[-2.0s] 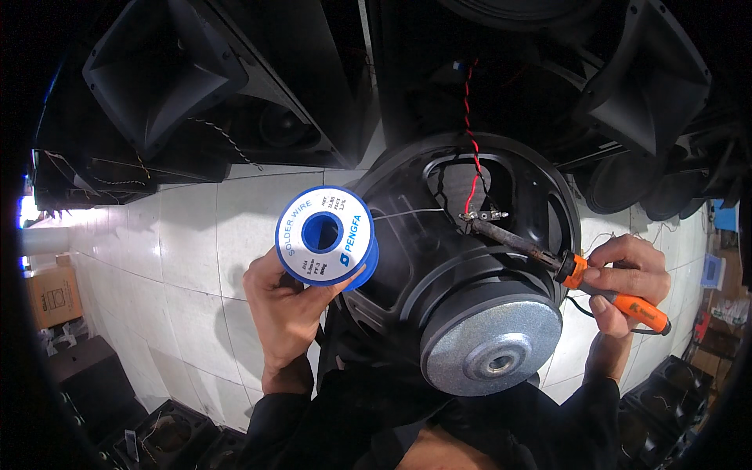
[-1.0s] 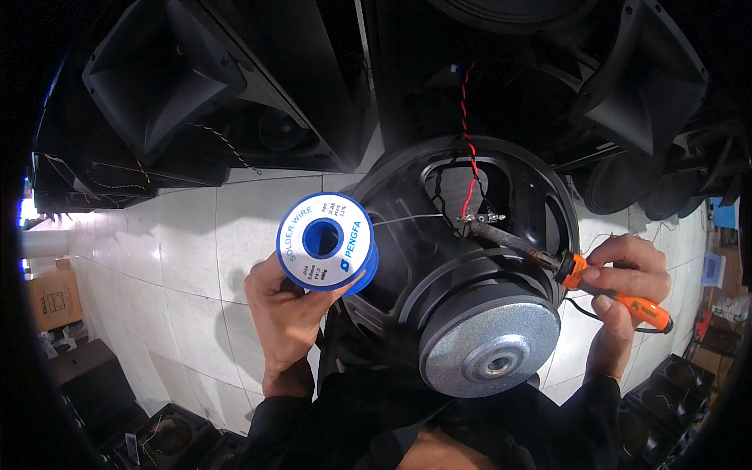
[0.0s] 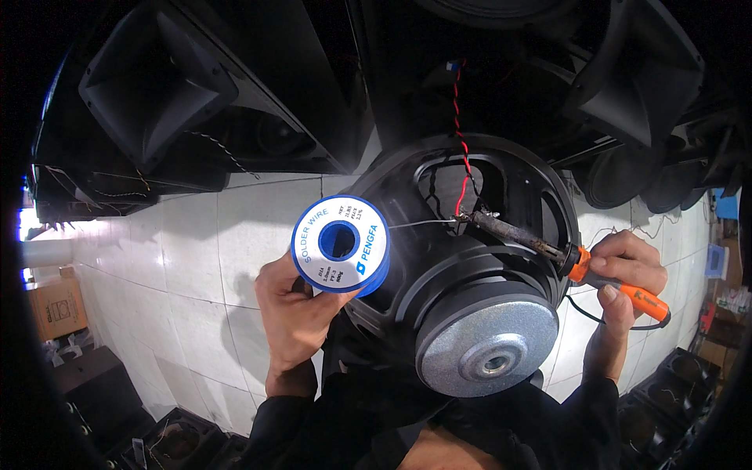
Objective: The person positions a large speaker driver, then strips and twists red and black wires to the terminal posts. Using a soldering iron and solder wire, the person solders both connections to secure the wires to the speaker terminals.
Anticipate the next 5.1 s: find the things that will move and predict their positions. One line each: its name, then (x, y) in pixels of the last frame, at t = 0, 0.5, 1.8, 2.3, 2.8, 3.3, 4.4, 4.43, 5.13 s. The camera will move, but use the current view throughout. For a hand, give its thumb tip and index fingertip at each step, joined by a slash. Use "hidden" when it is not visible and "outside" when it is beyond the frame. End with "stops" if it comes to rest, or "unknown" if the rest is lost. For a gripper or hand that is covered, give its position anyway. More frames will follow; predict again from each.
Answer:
blue spool of solder wire: (341, 244) (341, 244) (326, 240) (317, 238) (313, 236) (313, 235) (290, 213) (290, 212) (258, 203)
orange-handled soldering iron: (576, 263) (563, 267) (564, 268) (564, 267) (585, 256) (595, 255) (672, 276) (672, 277) (679, 282)
left hand: (364, 278)/(342, 244) (366, 278)/(344, 242) (355, 270)/(332, 236) (346, 267)/(322, 234) (342, 263)/(323, 226) (350, 266)/(319, 227) (273, 214)/(287, 195) (275, 214)/(289, 194) (251, 203)/(261, 185)
right hand: (603, 307)/(590, 266) (595, 306)/(577, 271) (595, 309)/(578, 268) (594, 308)/(579, 267) (612, 304)/(599, 256) (621, 297)/(611, 253) (637, 308)/(635, 284) (638, 307)/(635, 283) (640, 302)/(635, 285)

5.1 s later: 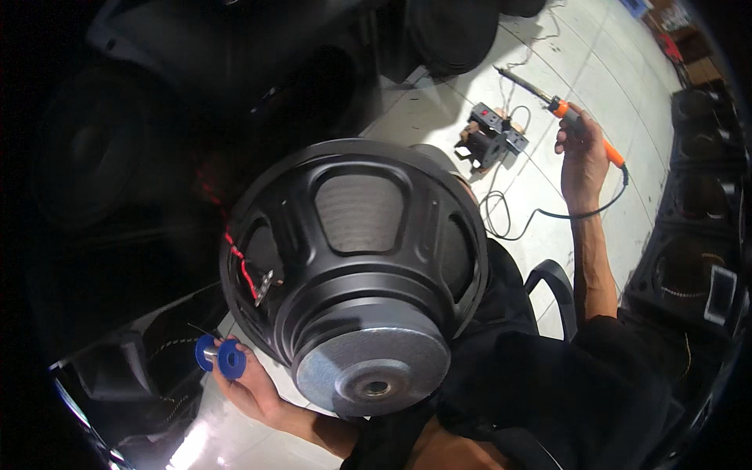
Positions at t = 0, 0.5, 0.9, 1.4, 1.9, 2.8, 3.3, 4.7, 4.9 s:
blue spool of solder wire: (220, 356) (238, 346) (256, 341) (275, 335) (290, 330) (262, 357) stops
orange-handled soldering iron: (564, 110) (582, 161) (528, 148) (486, 210) stops
left hand: (215, 361)/(213, 341) (235, 349)/(236, 338) (252, 344)/(249, 337) (277, 326)/(271, 322) (276, 331)/(272, 335) (235, 264)/(232, 251) (237, 274)/(232, 261) (242, 308)/(227, 297) (290, 379)/(254, 359)
right hand: (588, 121)/(568, 107) (558, 169)/(549, 171) (519, 156)/(509, 158) (538, 198)/(537, 196) (542, 114)/(532, 102) (271, 255)/(282, 232) (275, 241)/(284, 226) (284, 235)/(283, 222) (343, 138)/(344, 127)

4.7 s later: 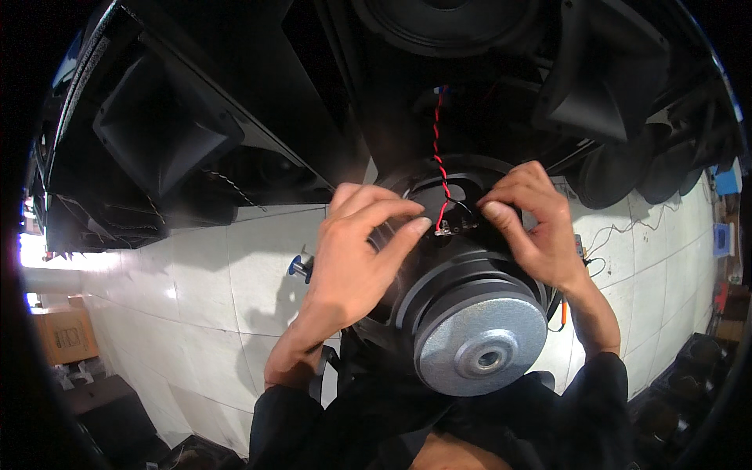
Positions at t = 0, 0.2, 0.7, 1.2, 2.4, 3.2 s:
large black speaker driver with silver magnet: (454, 274) (454, 272) (450, 270) (479, 288) (398, 155) (442, 227)
left hand: (408, 222)/(406, 204) (424, 307)/(414, 268) (454, 359)/(483, 360) (382, 349)/(340, 262) (374, 259)/(390, 242) (420, 256)/(447, 241)
right hand: (493, 209)/(494, 201) (554, 192)/(552, 184) (564, 229)/(562, 255) (608, 198)/(602, 230) (617, 39)/(594, 50) (497, 226)/(500, 213)

